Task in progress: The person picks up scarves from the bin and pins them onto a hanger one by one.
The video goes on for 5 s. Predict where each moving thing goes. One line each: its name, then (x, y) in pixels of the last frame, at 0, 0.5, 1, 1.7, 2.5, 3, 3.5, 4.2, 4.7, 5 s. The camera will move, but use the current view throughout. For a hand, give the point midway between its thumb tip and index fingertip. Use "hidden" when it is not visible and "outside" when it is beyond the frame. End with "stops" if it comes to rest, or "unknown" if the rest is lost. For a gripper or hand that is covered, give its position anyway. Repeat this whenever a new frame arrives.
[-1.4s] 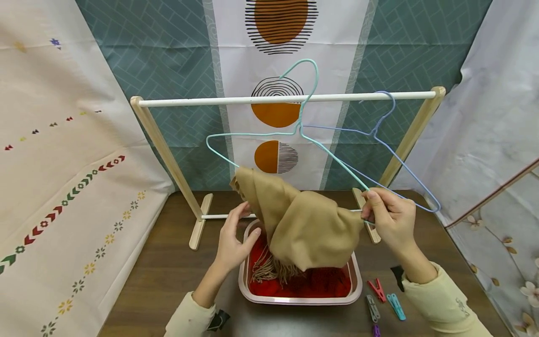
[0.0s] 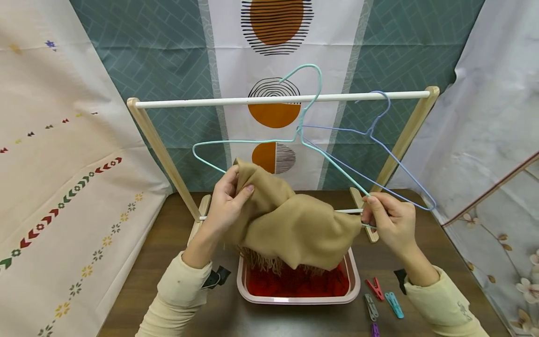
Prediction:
mint green wire hanger: (298, 142) (298, 143) (314, 133) (311, 132) (294, 148) (297, 152) (304, 147) (308, 148) (318, 143) (313, 139)
tan fringed scarf: (288, 221) (283, 217) (284, 211) (289, 214) (291, 228) (290, 230) (291, 230) (300, 233) (307, 231) (305, 230)
left hand: (250, 177) (245, 160) (232, 155) (232, 171) (250, 190) (250, 189) (252, 190) (252, 190) (253, 187) (277, 197)
right hand: (364, 200) (367, 205) (386, 201) (388, 199) (375, 203) (372, 209) (364, 222) (385, 220) (402, 200) (401, 198)

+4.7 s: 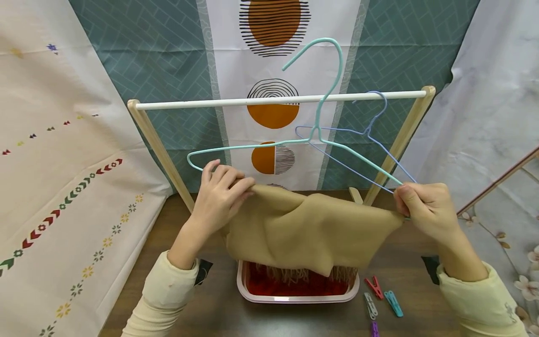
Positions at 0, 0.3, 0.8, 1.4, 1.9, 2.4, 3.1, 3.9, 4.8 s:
mint green wire hanger: (315, 142) (311, 139) (291, 150) (283, 158) (285, 162) (293, 165) (285, 164) (289, 153) (275, 160)
tan fringed scarf: (305, 229) (303, 228) (300, 236) (295, 242) (294, 243) (295, 246) (286, 242) (286, 233) (282, 233)
left hand: (251, 186) (275, 196) (306, 210) (311, 214) (301, 217) (294, 214) (302, 214) (297, 212) (310, 213)
right hand: (398, 198) (397, 196) (385, 201) (377, 205) (379, 209) (388, 210) (377, 204) (367, 191) (357, 195)

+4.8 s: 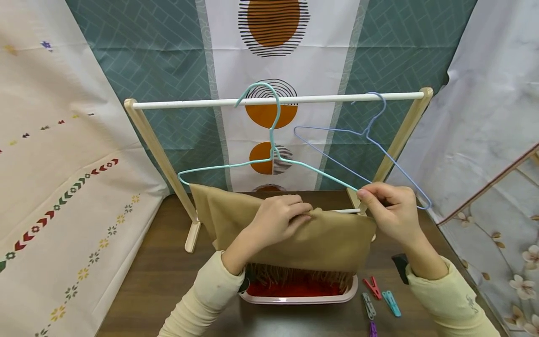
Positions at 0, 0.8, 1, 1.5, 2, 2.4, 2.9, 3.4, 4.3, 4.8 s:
mint green wire hanger: (275, 160) (273, 154) (275, 149) (280, 144) (286, 108) (275, 106) (276, 107) (289, 100) (260, 114) (270, 104)
tan fringed scarf: (282, 234) (283, 230) (284, 229) (288, 223) (290, 196) (284, 195) (284, 198) (284, 203) (272, 200) (275, 201)
left hand: (310, 214) (320, 216) (326, 238) (283, 232) (233, 220) (260, 222) (273, 227) (269, 244) (293, 241) (313, 247)
right hand: (358, 196) (353, 191) (353, 188) (360, 183) (371, 147) (360, 137) (355, 140) (363, 132) (342, 148) (349, 141)

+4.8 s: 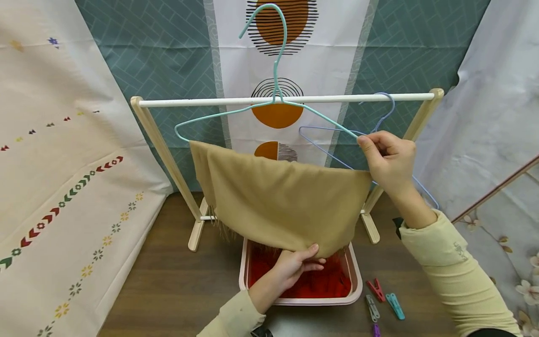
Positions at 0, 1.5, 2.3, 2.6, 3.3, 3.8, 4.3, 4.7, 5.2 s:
mint green wire hanger: (278, 104) (291, 110) (291, 119) (289, 127) (296, 129) (297, 133) (298, 135) (304, 134) (303, 138)
tan fringed scarf: (280, 201) (293, 203) (294, 206) (295, 212) (299, 219) (302, 221) (306, 219) (307, 218) (304, 222)
left hand: (318, 248) (218, 227) (217, 212) (214, 202) (218, 197) (227, 189) (222, 180) (212, 188) (215, 186)
right hand: (358, 142) (377, 147) (378, 154) (378, 156) (383, 161) (385, 163) (388, 166) stops

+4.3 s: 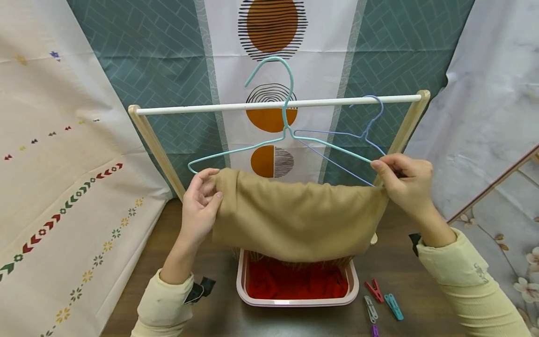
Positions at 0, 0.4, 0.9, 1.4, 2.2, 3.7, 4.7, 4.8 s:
mint green wire hanger: (288, 139) (294, 137) (292, 141) (293, 142) (290, 148) (275, 146) (278, 151) (279, 150)
tan fringed scarf: (296, 219) (298, 218) (295, 222) (296, 221) (293, 225) (277, 225) (278, 229) (279, 229)
left hand: (216, 183) (207, 191) (209, 189) (205, 197) (202, 177) (190, 181) stops
right hand: (374, 166) (379, 164) (378, 167) (379, 167) (374, 170) (392, 224) (361, 288) (361, 289)

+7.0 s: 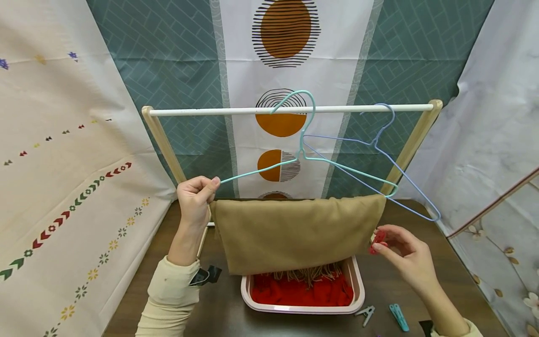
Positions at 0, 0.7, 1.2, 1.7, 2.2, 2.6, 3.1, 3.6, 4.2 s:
mint green wire hanger: (302, 159) (304, 161) (305, 162) (308, 163) (310, 163) (310, 164) (315, 166) (319, 166) (311, 164)
red clothespin: (377, 241) (359, 224) (320, 210) (293, 200) (271, 197) (257, 194) (245, 199) (243, 205) (239, 204)
right hand: (375, 238) (356, 224) (316, 209) (288, 202) (263, 197) (249, 195) (237, 194) (234, 200) (245, 202)

